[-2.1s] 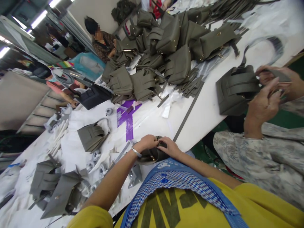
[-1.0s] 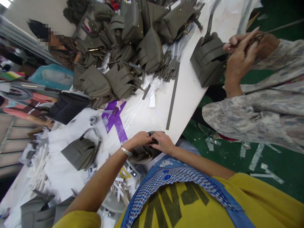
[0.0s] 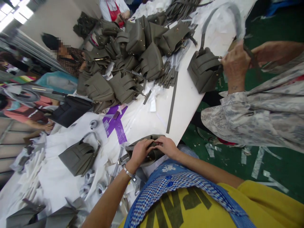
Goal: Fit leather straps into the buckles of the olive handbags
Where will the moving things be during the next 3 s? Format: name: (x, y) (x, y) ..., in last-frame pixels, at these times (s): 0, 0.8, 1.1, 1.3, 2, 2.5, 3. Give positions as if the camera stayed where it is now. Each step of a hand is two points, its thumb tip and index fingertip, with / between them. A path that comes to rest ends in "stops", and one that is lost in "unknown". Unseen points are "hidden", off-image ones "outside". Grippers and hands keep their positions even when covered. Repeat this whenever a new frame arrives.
right hand: (156, 146)/(155, 144) (158, 146)/(157, 145) (166, 145)/(164, 145) (172, 143)/(171, 142) (158, 148)/(159, 147) (158, 147)/(157, 147) (158, 147)/(156, 146)

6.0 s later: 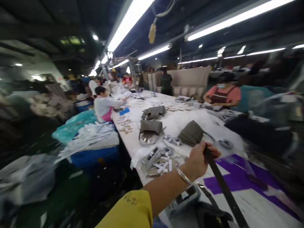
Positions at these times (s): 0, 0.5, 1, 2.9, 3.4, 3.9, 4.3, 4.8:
olive handbag with strap: hidden (204, 179) outside hidden outside outside outside outside

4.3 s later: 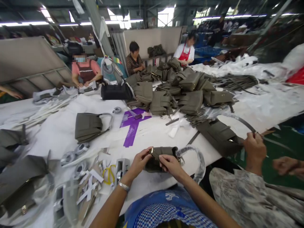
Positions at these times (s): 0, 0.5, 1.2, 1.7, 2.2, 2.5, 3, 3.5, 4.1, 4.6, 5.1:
left hand: (151, 154)/(153, 147) (158, 157)/(160, 154) (163, 154)/(163, 146) (169, 154)/(168, 154) (165, 150)/(166, 143) (167, 152)/(170, 147) (163, 150)/(162, 145) (161, 149)/(159, 149) (162, 149)/(160, 150) (161, 150)/(161, 150) (155, 155)/(153, 147)
right hand: (161, 156)/(161, 165) (154, 152)/(155, 141) (181, 131)/(176, 130) (175, 137)/(171, 138) (174, 144)/(171, 142) (176, 144)/(172, 144) (175, 146)/(172, 147) (166, 148)/(164, 148) (165, 148)/(163, 148) (168, 146)/(165, 142) (187, 134)/(184, 137)

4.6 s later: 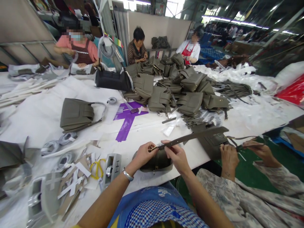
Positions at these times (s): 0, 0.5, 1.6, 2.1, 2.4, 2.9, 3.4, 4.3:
olive handbag with strap: (155, 160) (154, 159) (153, 162) (151, 159) (150, 160) (154, 159) (154, 159) (159, 165)
left hand: (158, 150)/(157, 150) (150, 155)/(149, 146) (153, 157)/(153, 153) (119, 149)/(118, 149) (121, 143)/(120, 143) (149, 157)/(150, 149) (144, 156)/(145, 149) (156, 165)/(155, 152)
right hand: (166, 147)/(163, 143) (190, 138)/(186, 141) (154, 160)/(153, 152) (157, 158)/(158, 154) (154, 158)/(151, 145) (175, 135)/(173, 140) (204, 130)/(199, 131) (157, 160)/(160, 162)

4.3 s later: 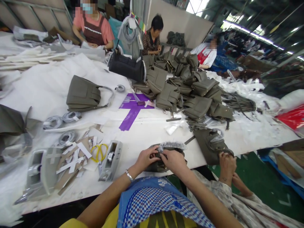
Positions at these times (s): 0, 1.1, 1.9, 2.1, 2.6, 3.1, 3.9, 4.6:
olive handbag with strap: (162, 160) (161, 161) (161, 161) (161, 161) (159, 156) (164, 154) (174, 160) (172, 161)
left hand: (160, 159)/(160, 147) (157, 160)/(158, 149) (156, 161)/(155, 157) (155, 160)/(154, 157) (126, 159)/(127, 157) (170, 147)/(164, 148) (174, 156)/(176, 154) (174, 157)/(173, 159)
right hand: (162, 155)/(163, 157) (159, 157)/(157, 151) (161, 160)/(158, 157) (161, 160)/(158, 157) (165, 151)/(162, 149) (176, 147)/(173, 149) (180, 143)/(173, 140) (193, 141)/(186, 138)

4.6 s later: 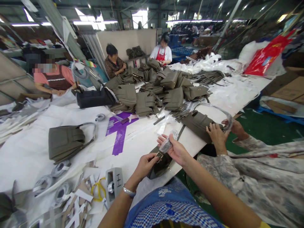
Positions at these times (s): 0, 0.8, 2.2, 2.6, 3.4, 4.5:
olive handbag with strap: (159, 162) (161, 163) (153, 167) (153, 169) (164, 164) (152, 170)
left hand: (159, 157)/(161, 159) (161, 156)/(162, 157) (148, 164)/(148, 162) (152, 162)/(153, 160) (159, 162)/(158, 160) (151, 166)/(147, 150)
right hand: (170, 134)/(163, 134) (165, 141)/(160, 141) (154, 157)/(156, 164) (155, 161)/(154, 159) (158, 164)/(156, 163) (152, 163)/(153, 165)

